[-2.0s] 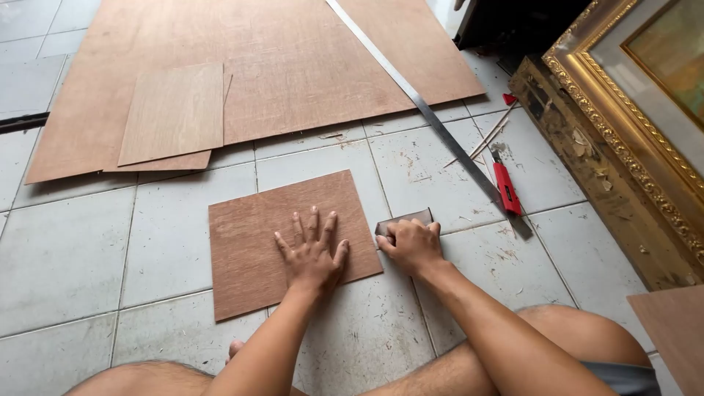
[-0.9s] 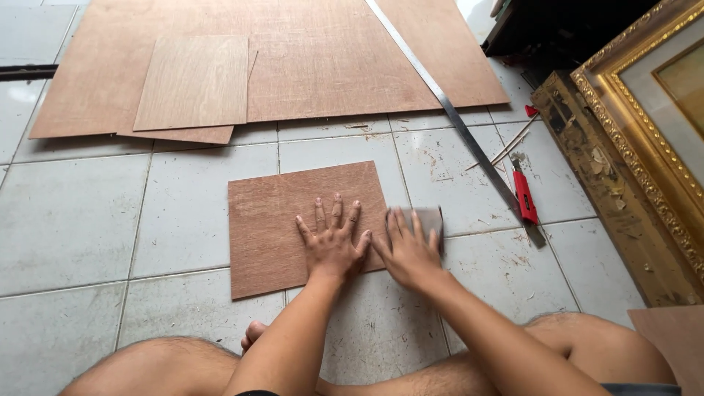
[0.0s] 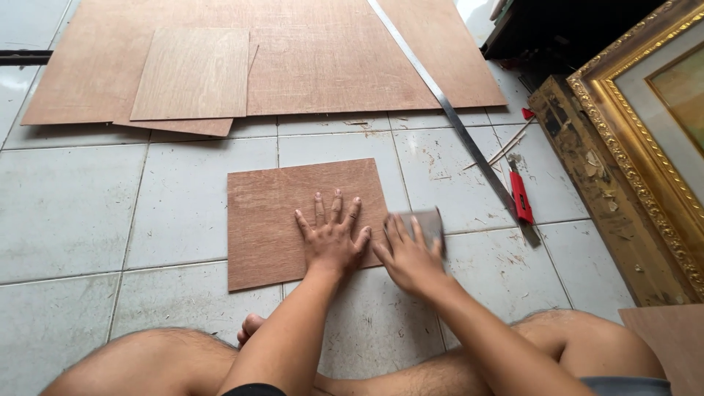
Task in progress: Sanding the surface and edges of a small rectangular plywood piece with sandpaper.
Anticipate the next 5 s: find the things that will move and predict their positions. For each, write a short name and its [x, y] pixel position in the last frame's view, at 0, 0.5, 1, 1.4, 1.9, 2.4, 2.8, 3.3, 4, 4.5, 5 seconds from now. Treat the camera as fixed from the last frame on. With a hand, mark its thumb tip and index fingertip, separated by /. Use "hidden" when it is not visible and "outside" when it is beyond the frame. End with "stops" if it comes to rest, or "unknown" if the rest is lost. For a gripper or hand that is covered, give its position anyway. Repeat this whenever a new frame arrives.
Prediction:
folded gray-brown sandpaper: [416, 230] [421, 245] [425, 258] [422, 240] [416, 219] [419, 231] [414, 215] [424, 241] [413, 196] [416, 214] [407, 199]
right hand: [371, 237]/[386, 219] [375, 254]/[390, 232] [378, 284]/[396, 248] [380, 258]/[396, 237] [372, 238]/[390, 217] [372, 246]/[387, 226] [371, 227]/[387, 210] [379, 248]/[394, 231] [372, 214]/[386, 196] [375, 229]/[388, 213] [369, 222]/[379, 201]

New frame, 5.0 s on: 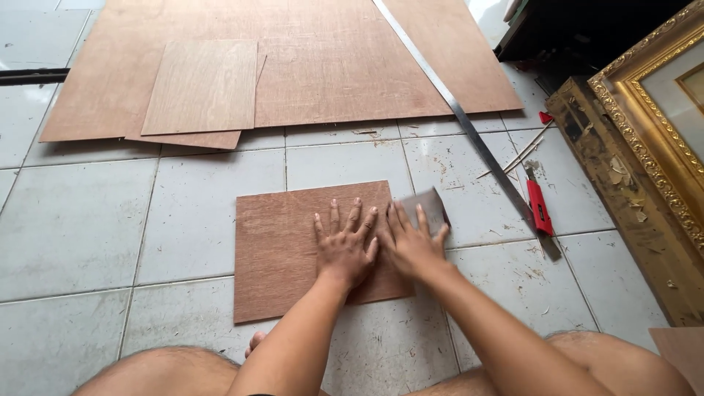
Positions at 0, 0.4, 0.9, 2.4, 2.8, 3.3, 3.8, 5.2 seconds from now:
folded gray-brown sandpaper: [419, 213] [423, 221] [420, 195] [418, 188] [418, 187] [412, 186] [417, 206] [429, 246]
right hand: [379, 237]/[390, 215] [381, 239]/[393, 217] [376, 211]/[394, 195] [377, 203]/[393, 187] [377, 204]/[392, 188] [373, 201]/[387, 185] [373, 218]/[385, 199] [383, 265]/[398, 233]

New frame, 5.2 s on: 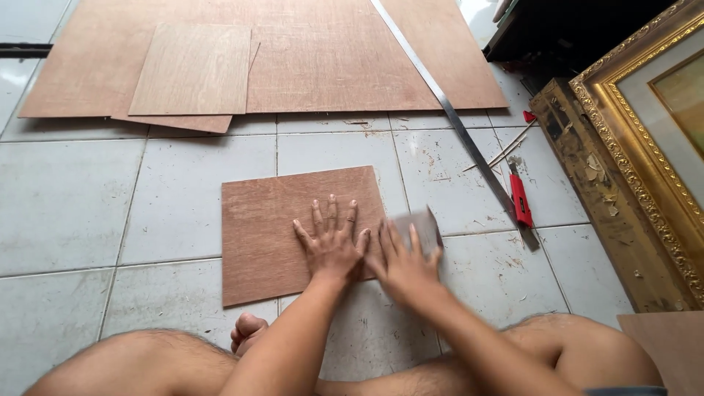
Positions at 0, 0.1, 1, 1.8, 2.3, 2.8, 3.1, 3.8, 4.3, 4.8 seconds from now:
folded gray-brown sandpaper: [412, 233] [423, 266] [422, 242] [418, 258] [411, 232] [403, 210] [409, 227] [409, 208] [412, 188] [401, 215]
right hand: [367, 249]/[383, 220] [374, 289]/[391, 253] [376, 268]/[395, 245] [371, 281]/[386, 249] [366, 259]/[384, 237] [364, 243]/[379, 221] [368, 258]/[383, 231] [368, 270]/[383, 244] [369, 211]/[392, 184] [381, 234]/[381, 210]

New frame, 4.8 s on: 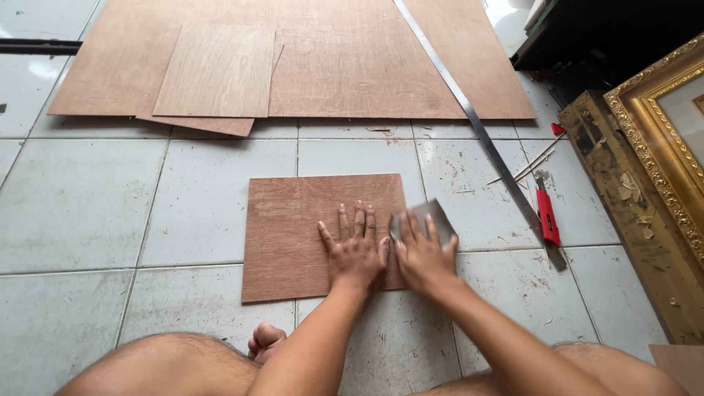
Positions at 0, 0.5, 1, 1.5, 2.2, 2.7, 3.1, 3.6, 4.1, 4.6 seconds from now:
small reddish-brown plywood rectangle: [328, 234] [325, 229] [315, 219] [316, 206] [321, 212] [330, 221] stops
folded gray-brown sandpaper: [424, 227] [432, 285] [424, 237] [404, 260] [399, 217] [408, 235] [412, 259] [397, 186] [403, 215] [404, 222]
left hand: [385, 241]/[370, 211] [382, 235]/[367, 205] [382, 233]/[369, 204] [351, 210]/[333, 184] [361, 221]/[348, 195] [373, 233]/[359, 202] [371, 231]/[358, 203] stops
right hand: [401, 244]/[402, 219] [417, 306]/[408, 277] [421, 261]/[413, 234] [374, 297]/[385, 259] [366, 237]/[382, 215] [378, 254]/[390, 233] [383, 281]/[395, 254] [366, 202]/[382, 185] [374, 237]/[384, 216] [374, 242]/[387, 219]

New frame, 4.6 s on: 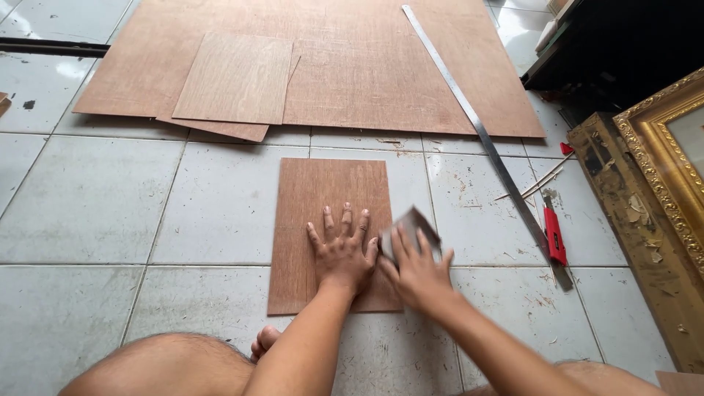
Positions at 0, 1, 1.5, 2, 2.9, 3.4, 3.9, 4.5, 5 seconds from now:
folded gray-brown sandpaper: [410, 235] [410, 245] [397, 155] [402, 178] [413, 208] [404, 230] [401, 201] [399, 208] [394, 198]
right hand: [380, 255]/[394, 232] [382, 269]/[393, 240] [365, 174]/[384, 154] [377, 199]/[385, 182] [400, 219]/[414, 214] [402, 227]/[414, 221] [398, 197]/[408, 197] [391, 207]/[403, 208] [388, 193]/[399, 196]

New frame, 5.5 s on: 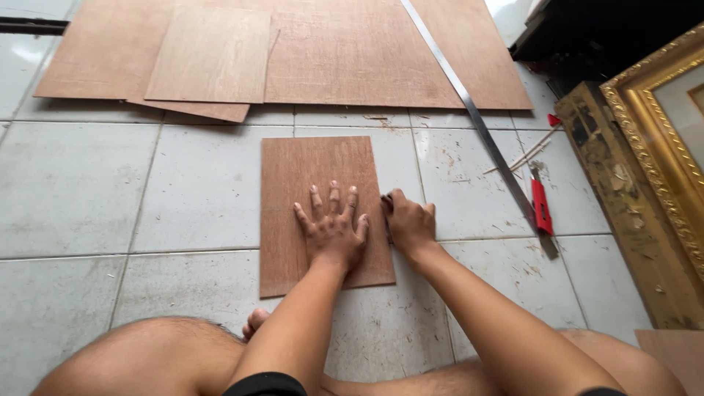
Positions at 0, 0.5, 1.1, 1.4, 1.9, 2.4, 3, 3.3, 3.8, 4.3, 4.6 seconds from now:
small reddish-brown plywood rectangle: [322, 211] [322, 211] [323, 213] [323, 210] [325, 211] [326, 209] [323, 205] [327, 204] [324, 204] [311, 212] [294, 202]
folded gray-brown sandpaper: [388, 206] [406, 281] [388, 263] [416, 224] [394, 183] [396, 192] [397, 204] [385, 133] [389, 165] [395, 160] [417, 229]
left hand: [365, 221]/[354, 192] [370, 218]/[355, 187] [366, 221]/[355, 193] [365, 219]/[354, 191] [364, 218]/[354, 189] [365, 215]/[354, 187] [367, 211]/[356, 180] [365, 209]/[354, 183] [364, 210]/[354, 182] [354, 211]/[354, 196] [357, 203]/[338, 175]
right hand: [382, 204]/[393, 213] [393, 294]/[394, 305] [401, 261]/[386, 242] [416, 216]/[420, 216] [366, 203]/[372, 182] [371, 207]/[373, 192] [377, 220]/[376, 199] [363, 148]/[366, 134] [368, 184]/[369, 166] [378, 184]/[379, 160] [388, 251]/[390, 228]

